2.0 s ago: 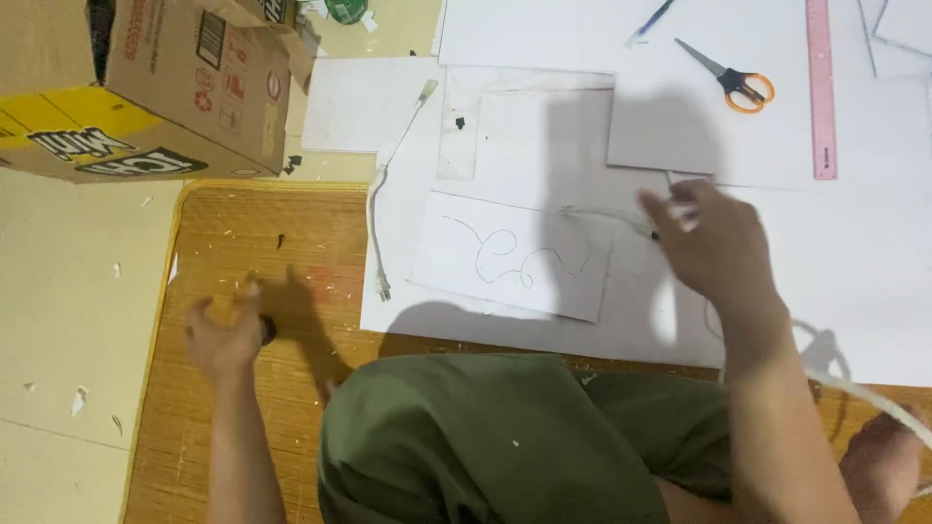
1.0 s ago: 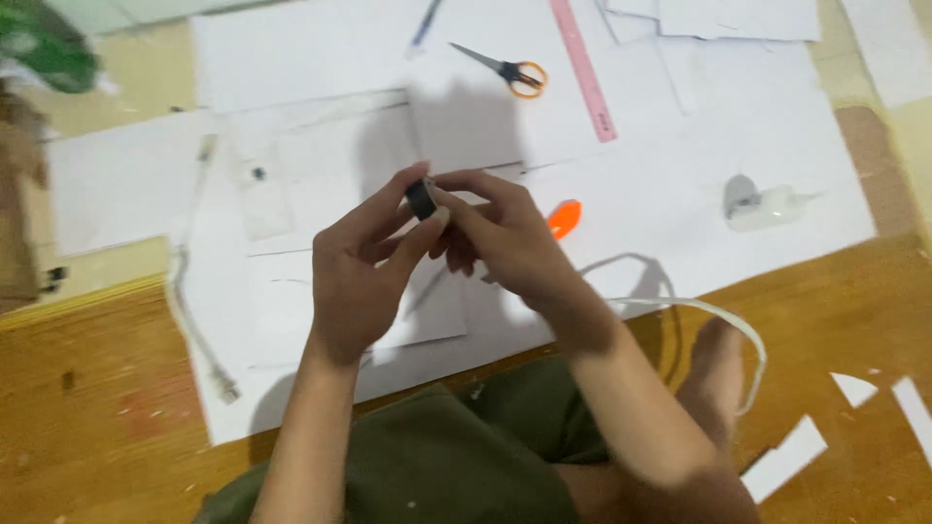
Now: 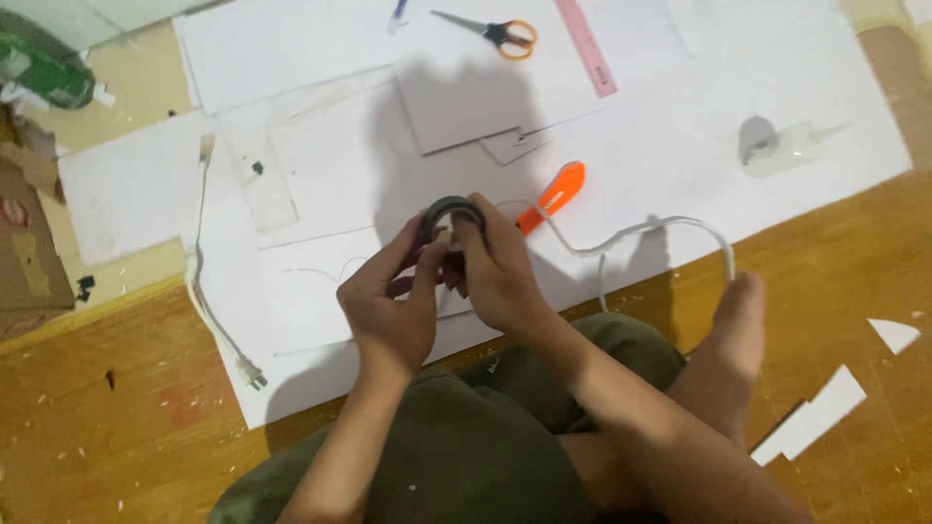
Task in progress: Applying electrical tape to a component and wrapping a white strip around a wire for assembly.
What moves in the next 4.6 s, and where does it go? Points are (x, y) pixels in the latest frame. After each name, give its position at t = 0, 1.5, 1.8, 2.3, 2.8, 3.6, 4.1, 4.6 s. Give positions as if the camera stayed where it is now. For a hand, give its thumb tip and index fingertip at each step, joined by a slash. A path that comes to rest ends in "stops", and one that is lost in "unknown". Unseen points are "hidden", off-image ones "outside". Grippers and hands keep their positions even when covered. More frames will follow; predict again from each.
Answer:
black electrical tape roll: (451, 223) (425, 223) (415, 225) (420, 227) (417, 238) (464, 239) (485, 255) (474, 239)
long white strip cable: (597, 250) (584, 251) (579, 251) (576, 253) (567, 258) (609, 271) (590, 266) (574, 260)
clear plastic glue bottle: (783, 148) (783, 148) (783, 148) (783, 148) (783, 148) (864, 264) (847, 326) (805, 480)
left hand: (439, 244)/(415, 214) (420, 228)/(411, 203) (405, 233)/(401, 207) (407, 223)/(406, 210) (394, 223)/(416, 225) (444, 223)/(454, 234) (478, 242)/(479, 253) (460, 232)/(472, 239)
right hand: (461, 210)/(448, 239) (456, 205)/(425, 240) (441, 206)/(420, 251) (446, 204)/(429, 249) (449, 214)/(432, 241) (884, 254)/(857, 245) unknown

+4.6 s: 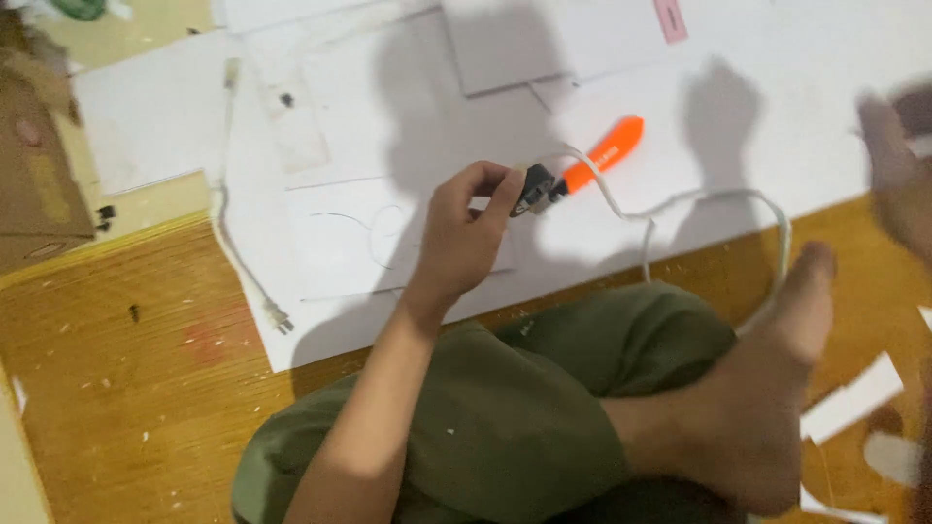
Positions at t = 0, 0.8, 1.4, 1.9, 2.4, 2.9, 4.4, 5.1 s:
black electrical tape roll: (532, 189) (473, 183) (473, 175) (470, 176) (466, 172) (464, 177) (449, 171) (461, 171)
long white strip cable: (641, 217) (605, 220) stops
left hand: (519, 181)/(527, 190) (456, 170)/(470, 173) (458, 171)/(458, 150) (449, 170)/(456, 151) (447, 170)/(453, 153) (443, 172)/(453, 158) (427, 162)/(448, 170) (445, 163)/(456, 152)
right hand: (878, 103)/(880, 129) (485, 139)/(471, 175) (492, 131)/(463, 159) (487, 133)/(464, 158) (483, 129)/(457, 149) (479, 127)/(459, 155) (445, 154)/(452, 169) (475, 125)/(464, 160)

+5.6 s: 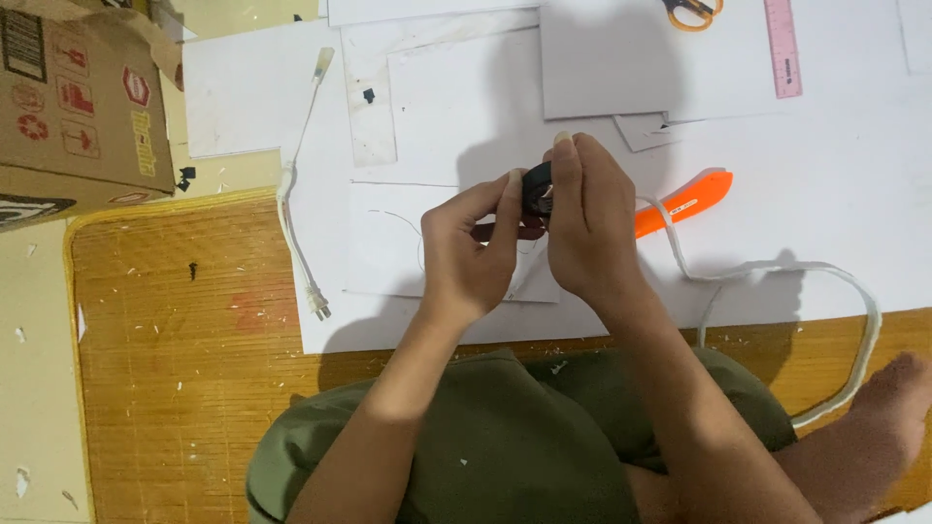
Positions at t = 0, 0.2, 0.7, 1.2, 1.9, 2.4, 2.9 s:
long white strip cable: (700, 277) (701, 278) (703, 277) (705, 279) (704, 277) (706, 276) (725, 290)
left hand: (520, 179)/(542, 170) (521, 181)/(535, 169) (515, 177)/(543, 187) (510, 174)/(531, 178) (510, 170)/(533, 170) (510, 169)/(525, 160) (541, 194)/(524, 177)
right hand: (572, 137)/(541, 171) (565, 135)/(540, 177) (563, 136)/(539, 170) (553, 146)/(532, 167) (554, 143)/(531, 162) (551, 141)/(529, 167) (574, 149)/(539, 204)

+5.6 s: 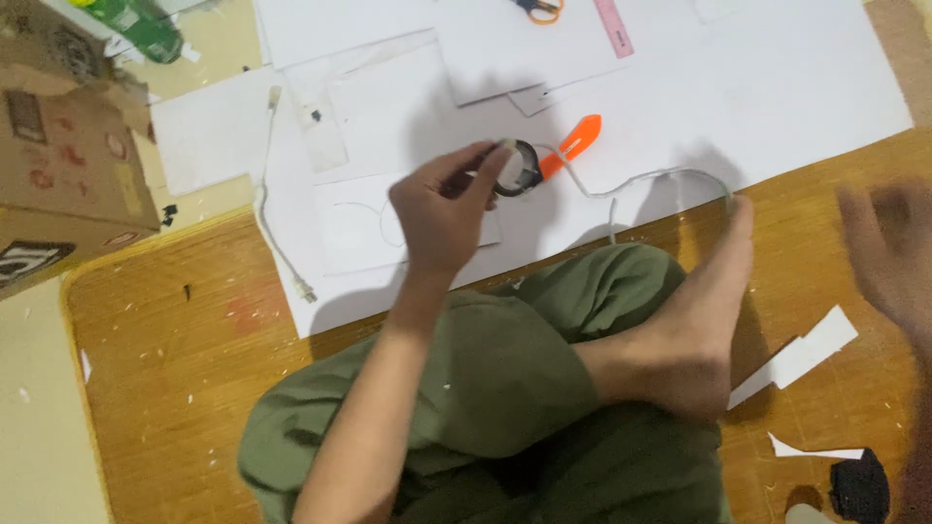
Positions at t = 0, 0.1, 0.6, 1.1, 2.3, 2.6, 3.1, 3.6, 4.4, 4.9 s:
black electrical tape roll: (513, 167) (517, 151) (458, 136) (472, 125) (469, 134) (471, 128) (473, 131) (475, 136) (475, 130) (475, 126)
long white strip cable: (601, 194) (613, 197) (600, 170) (564, 172) stops
left hand: (507, 158)/(496, 148) (511, 142)/(499, 128) (449, 127)/(441, 121) (454, 122)/(448, 113) (452, 125)/(455, 127) (453, 119)/(453, 121) (456, 125)/(453, 127) (453, 126)/(459, 135) (456, 126)/(453, 127) (455, 120)/(454, 116)
right hand: (852, 186)/(853, 236) (748, 151)/(735, 135) (467, 102)/(457, 116) (479, 102)/(466, 112) (481, 96)/(462, 115) (481, 99)/(465, 112) stops

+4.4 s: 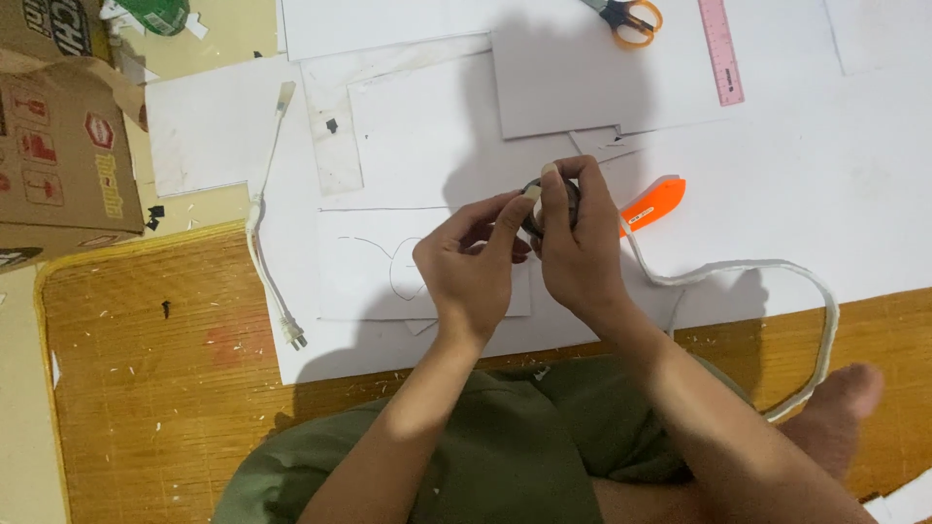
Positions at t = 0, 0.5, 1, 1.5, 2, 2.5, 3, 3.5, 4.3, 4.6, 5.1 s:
black electrical tape roll: (548, 207) (549, 204) (549, 207) (538, 227) (536, 225) (542, 220) (546, 219) (553, 219) (534, 225) (533, 226) (546, 219)
left hand: (522, 201)/(518, 198) (524, 200)/(522, 189) (526, 200)/(524, 189) (532, 194)/(521, 196) (520, 198)/(518, 208) (522, 181)/(512, 173) (530, 197)/(525, 195) (537, 195)/(539, 182) (521, 202)/(522, 205) (522, 199)/(529, 212) (532, 187)/(534, 188)
right hand: (557, 174)/(537, 179) (557, 174)/(536, 176) (556, 174)/(531, 182) (537, 173)/(522, 213) (537, 186)/(524, 214) (537, 187)/(521, 213) (543, 171)/(527, 214) (544, 174)/(534, 216) (536, 184)/(528, 222) (535, 188)/(524, 222) (545, 173)/(534, 214)

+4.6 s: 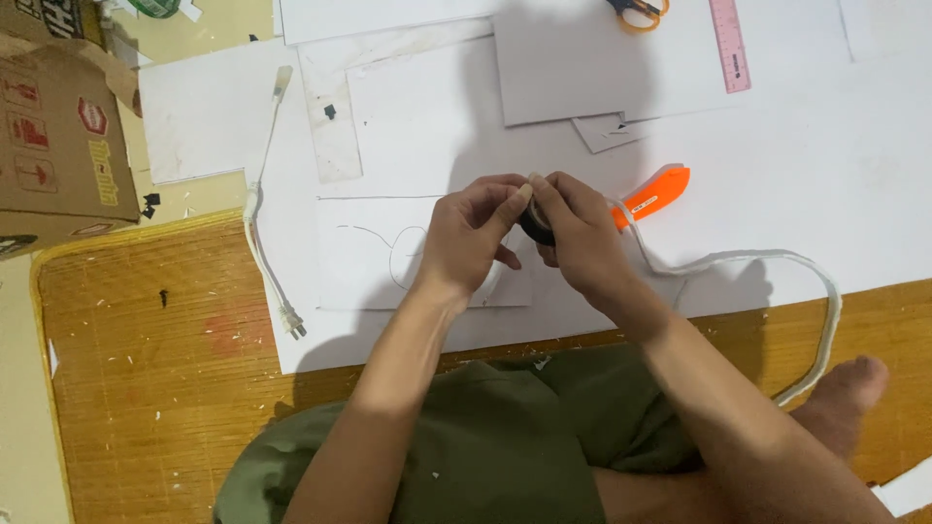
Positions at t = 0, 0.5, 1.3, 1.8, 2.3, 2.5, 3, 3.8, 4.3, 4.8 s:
black electrical tape roll: (537, 217) (551, 210) (543, 209) (548, 205) (574, 211) (575, 209) (574, 183) (623, 151) (581, 171) (557, 154)
long white strip cable: (670, 271) (673, 272) (670, 271) (672, 271) (744, 256) (735, 255) (726, 261) (778, 260) (626, 274) (492, 245)
left hand: (527, 190)/(533, 203) (537, 177)/(539, 178) (530, 182)/(535, 199) (523, 181)/(531, 181) (549, 197)/(544, 206) (553, 198)/(548, 206) (535, 194)/(540, 201) (468, 244)/(467, 234) (373, 169)/(353, 149) (389, 137)/(447, 167)
right hand: (540, 179)/(529, 214) (550, 163)/(539, 205) (539, 167)/(532, 207) (546, 155)/(537, 200) (551, 192)/(575, 222) (548, 183)/(577, 213) (577, 147)/(562, 179) (645, 112)/(603, 119) (595, 97)/(524, 100) (564, 63)/(502, 103)

